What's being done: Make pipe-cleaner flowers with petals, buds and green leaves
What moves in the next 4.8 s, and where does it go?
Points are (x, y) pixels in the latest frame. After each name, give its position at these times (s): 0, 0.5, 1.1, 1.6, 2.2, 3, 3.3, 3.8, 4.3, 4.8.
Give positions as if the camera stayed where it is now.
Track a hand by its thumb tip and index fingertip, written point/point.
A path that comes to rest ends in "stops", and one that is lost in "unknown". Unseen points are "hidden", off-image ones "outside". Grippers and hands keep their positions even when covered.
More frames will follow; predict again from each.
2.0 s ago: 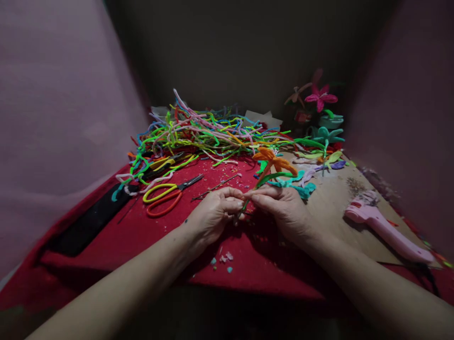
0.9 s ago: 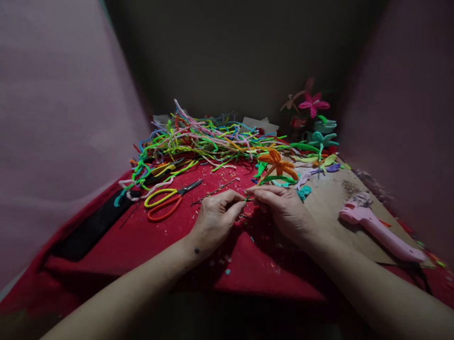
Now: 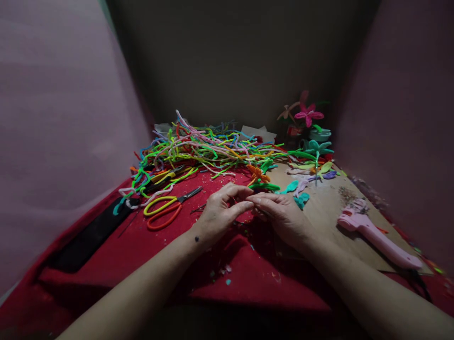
orange pipe-cleaner flower with green leaf: (258, 178) (258, 178) (258, 178) (255, 179) (242, 150) (228, 159) (228, 167) (232, 172) (238, 166) (265, 155)
white thread spool with holes: hidden hidden (270, 217) (282, 221) (294, 224) stops
left hand: (253, 203)/(254, 196) (244, 200)/(247, 206) (263, 223)/(258, 224) (238, 196)/(236, 199) (246, 187)/(242, 187) (242, 179)/(235, 177) (244, 184)/(240, 187) (240, 187)/(246, 179) (240, 199)/(249, 183) (261, 202)/(260, 203)
right hand: (255, 200)/(249, 205) (249, 207)/(244, 205) (258, 223)/(255, 200) (269, 230)/(265, 232) (270, 210)/(261, 202) (237, 204)/(234, 197) (239, 200)/(238, 205) (239, 200)/(242, 208) (241, 196)/(244, 207) (257, 186)/(254, 184)

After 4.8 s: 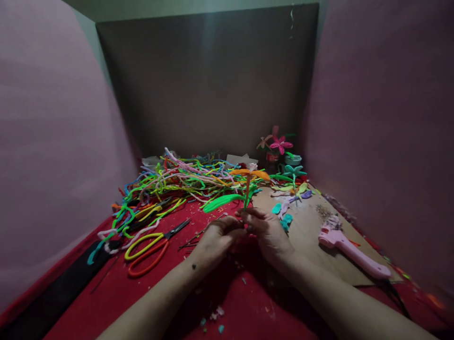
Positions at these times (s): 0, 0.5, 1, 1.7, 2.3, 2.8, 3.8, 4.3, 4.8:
orange pipe-cleaner flower with green leaf: (247, 187) (253, 167) (269, 165) (269, 169) (273, 158) (269, 159) (272, 163) (276, 170) (275, 173)
left hand: (249, 231)/(249, 232) (251, 201)/(245, 209) (269, 189)/(262, 193) (269, 189)/(268, 194) (261, 190)/(263, 193) (260, 194)/(261, 200) (271, 184)/(271, 190) (278, 183)/(277, 192) (245, 197)/(239, 210)
right hand: (243, 216)/(241, 213) (252, 205)/(247, 219) (236, 234)/(248, 250) (235, 238)/(244, 252) (267, 200)/(266, 184) (264, 199)/(267, 181) (262, 207)/(256, 207) (250, 221)/(243, 217) (238, 235)/(242, 247)

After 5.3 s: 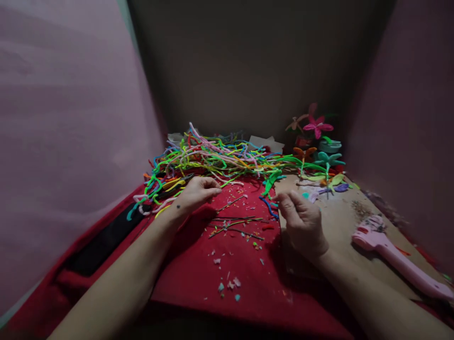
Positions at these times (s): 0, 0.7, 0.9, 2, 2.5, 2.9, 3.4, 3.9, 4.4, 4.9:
left hand: (224, 192)/(222, 196) (230, 213)/(226, 218) (230, 207)/(228, 209) (229, 207)/(229, 208) (275, 205)/(281, 202) (284, 206)/(285, 210) (278, 201)/(277, 208) (285, 195)/(289, 186) (287, 213)/(295, 205) (273, 208)/(276, 214)
right hand: (280, 198)/(276, 206) (285, 190)/(281, 188) (286, 191)/(281, 189) (294, 182)/(292, 183) (323, 165)/(315, 179) (331, 163)/(325, 180) (318, 166)/(314, 179) (346, 158)/(330, 166) (352, 156)/(333, 169) (345, 158)/(330, 170)

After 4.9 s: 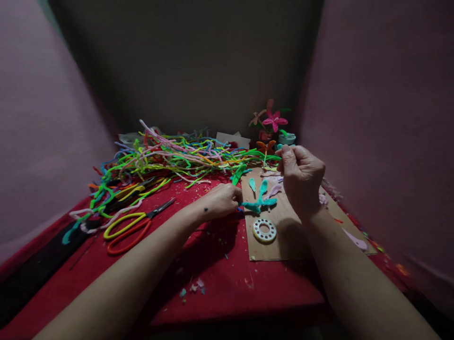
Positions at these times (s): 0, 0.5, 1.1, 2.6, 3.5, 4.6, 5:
teal pipe-cleaner petal with stem: (245, 205) (237, 190) (234, 188) (249, 183) (247, 185) (244, 188) (240, 192)
left hand: (236, 203)/(240, 208) (224, 194)/(230, 196) (232, 192)/(235, 191) (240, 205)/(239, 194) (191, 178)/(195, 181) (191, 172)/(198, 166) (190, 155)/(198, 151)
right hand: (286, 149)/(278, 161) (276, 153)/(270, 164) (243, 178)/(242, 182) (233, 183)/(242, 194) (241, 180)/(251, 191) (237, 182)/(250, 196) (234, 189)/(240, 200)

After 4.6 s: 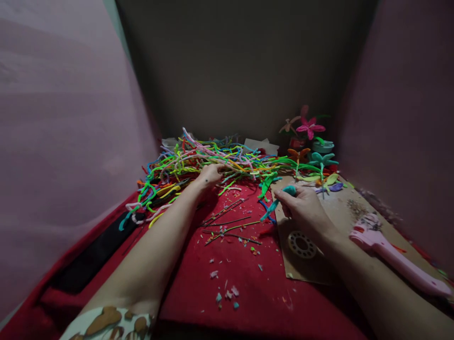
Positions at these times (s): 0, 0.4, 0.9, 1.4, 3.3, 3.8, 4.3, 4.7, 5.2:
teal pipe-cleaner petal with stem: (282, 196) (277, 200) (275, 203) (275, 202) (271, 208) stops
left hand: (222, 176)/(228, 170) (222, 160)/(230, 155) (215, 161)/(222, 162) (225, 165)/(230, 164) (193, 161)/(197, 160) (185, 180)/(188, 178) (182, 178)/(180, 183) (174, 178)/(174, 182) (173, 182)/(173, 185)
right hand: (274, 190)/(288, 206) (271, 197)/(277, 208) (268, 200)/(270, 210) (268, 201)/(270, 209) (266, 206)/(268, 211) (266, 208)/(267, 212) (265, 207)/(268, 213) (267, 205)/(271, 212) (268, 205)/(271, 210)

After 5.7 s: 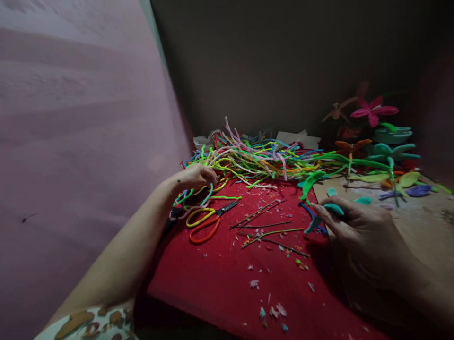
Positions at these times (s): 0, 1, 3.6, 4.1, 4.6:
teal pipe-cleaner petal with stem: (326, 211) hidden (400, 207) (384, 210) (391, 214)
pale blue pipe cleaner: (209, 192) (241, 211) (219, 216) stops
bent teal pipe cleaner: hidden hidden (183, 182) (184, 169) (186, 146)
left hand: (213, 186)/(216, 189) (246, 204)/(253, 205) (183, 189)/(174, 194) unknown

